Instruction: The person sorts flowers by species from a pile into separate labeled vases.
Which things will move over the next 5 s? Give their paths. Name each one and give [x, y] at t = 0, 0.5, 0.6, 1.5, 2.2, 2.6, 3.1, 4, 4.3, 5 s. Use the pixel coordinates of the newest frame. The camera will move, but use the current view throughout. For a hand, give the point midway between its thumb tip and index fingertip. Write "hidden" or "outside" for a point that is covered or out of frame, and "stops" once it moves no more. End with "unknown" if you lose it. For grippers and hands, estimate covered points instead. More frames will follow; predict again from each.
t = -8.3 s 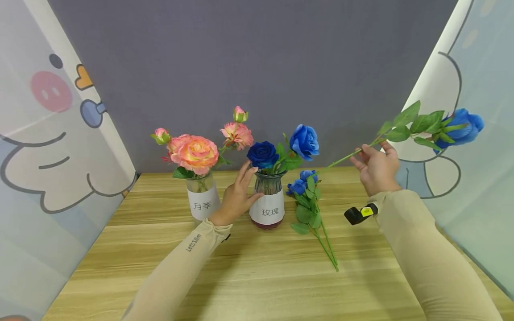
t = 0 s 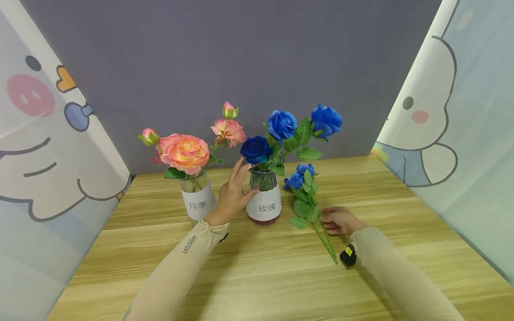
blue rose with leafy stem: [312, 196] [311, 197] [311, 197] [317, 182] [317, 174] [336, 168] [353, 160] [411, 116] [396, 113] [365, 101]
right hand: [324, 218] [322, 223] [322, 224] [321, 209] [320, 198] [329, 187] [341, 171] [375, 138] [362, 135] [326, 124]

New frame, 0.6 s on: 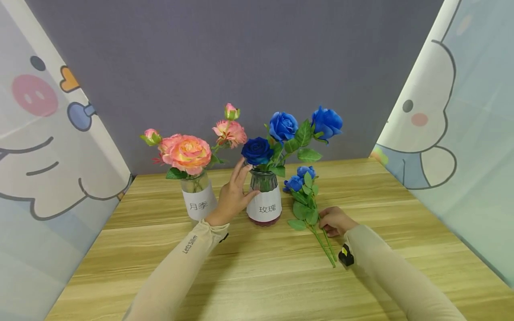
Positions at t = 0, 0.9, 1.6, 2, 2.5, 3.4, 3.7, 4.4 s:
blue rose with leafy stem: [312, 198] [317, 183] [318, 175] [336, 169] [353, 161] [411, 119] [396, 115] [366, 103]
right hand: [322, 225] [321, 210] [320, 199] [329, 189] [341, 173] [375, 140] [362, 137] [326, 126]

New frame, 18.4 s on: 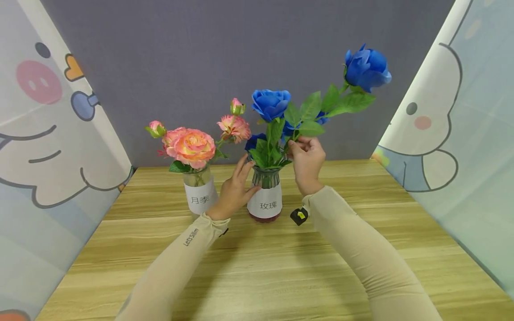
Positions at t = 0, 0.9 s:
blue rose with leafy stem: [327, 108] [316, 109]

